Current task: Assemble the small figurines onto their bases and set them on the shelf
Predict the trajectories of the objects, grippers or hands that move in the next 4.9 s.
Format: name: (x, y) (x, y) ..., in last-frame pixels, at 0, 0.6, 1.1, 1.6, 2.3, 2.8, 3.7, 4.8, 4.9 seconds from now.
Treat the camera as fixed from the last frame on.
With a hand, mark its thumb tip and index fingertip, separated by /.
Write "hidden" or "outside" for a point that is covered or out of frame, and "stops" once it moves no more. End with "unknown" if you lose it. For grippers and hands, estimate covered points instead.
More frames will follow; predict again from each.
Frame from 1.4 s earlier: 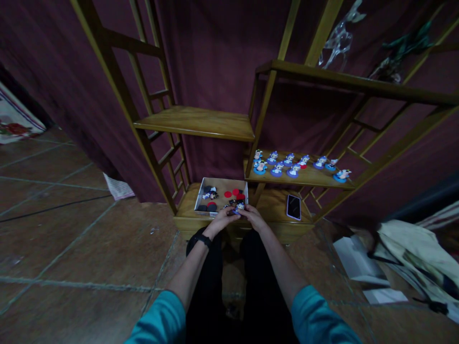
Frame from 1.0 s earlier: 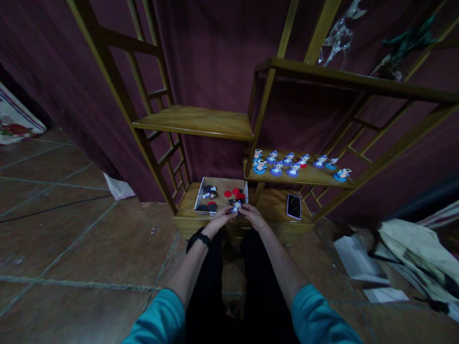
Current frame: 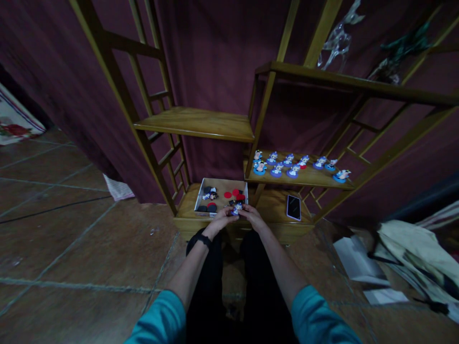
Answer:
white and purple figurine with purple base: (237, 209) (238, 210) (240, 210) (249, 212) (331, 179) (324, 172) (327, 174) stops
left hand: (240, 218)/(238, 212) (239, 218)/(237, 212) (238, 216)/(236, 210) (237, 213)/(236, 210) (238, 214)/(237, 211) (239, 212)/(238, 211) (240, 212)/(238, 211) (227, 212)/(228, 213) (226, 212)/(227, 213)
right hand: (239, 211)/(238, 209) (239, 211)/(238, 208) (242, 210)/(240, 208) (252, 212)/(252, 209) (333, 182)/(336, 177) (328, 175)/(326, 167) (328, 173)/(327, 168) (231, 204)/(230, 204) (229, 201)/(228, 200)

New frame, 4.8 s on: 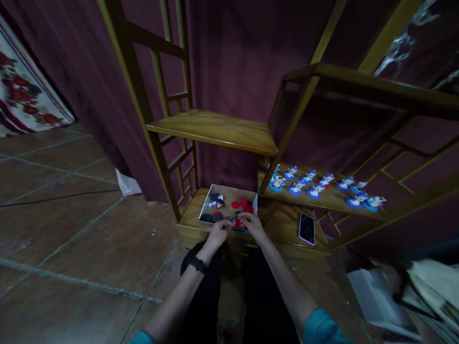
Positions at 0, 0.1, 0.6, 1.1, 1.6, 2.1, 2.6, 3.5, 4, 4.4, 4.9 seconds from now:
small white and purple figurine: (212, 204) (212, 204) (212, 204) (211, 205) (218, 216) (217, 215) (217, 215) (215, 214) (220, 214) (230, 220) (234, 217)
round purple base: hidden hidden hidden hidden (213, 192) (213, 192) (212, 192) (211, 195) (218, 217) (229, 230) (228, 223)
left hand: (235, 227)/(235, 228) (233, 226)/(234, 228) (232, 228)/(234, 228) (227, 224)/(228, 227) (222, 217)/(220, 215) (220, 217)/(216, 217) (219, 216)/(216, 217) (216, 214)/(214, 215) (219, 215)/(217, 217) (229, 220)/(227, 218) (229, 223)/(224, 216)
right hand: (240, 218)/(239, 217) (238, 214)/(237, 213) (219, 205)/(214, 202) (215, 206)/(212, 204) (220, 220)/(217, 212) (218, 201)/(212, 196) (221, 199)/(218, 201) (220, 202)/(218, 201) (226, 222)/(225, 219) (230, 223)/(229, 217) (237, 219)/(237, 216)

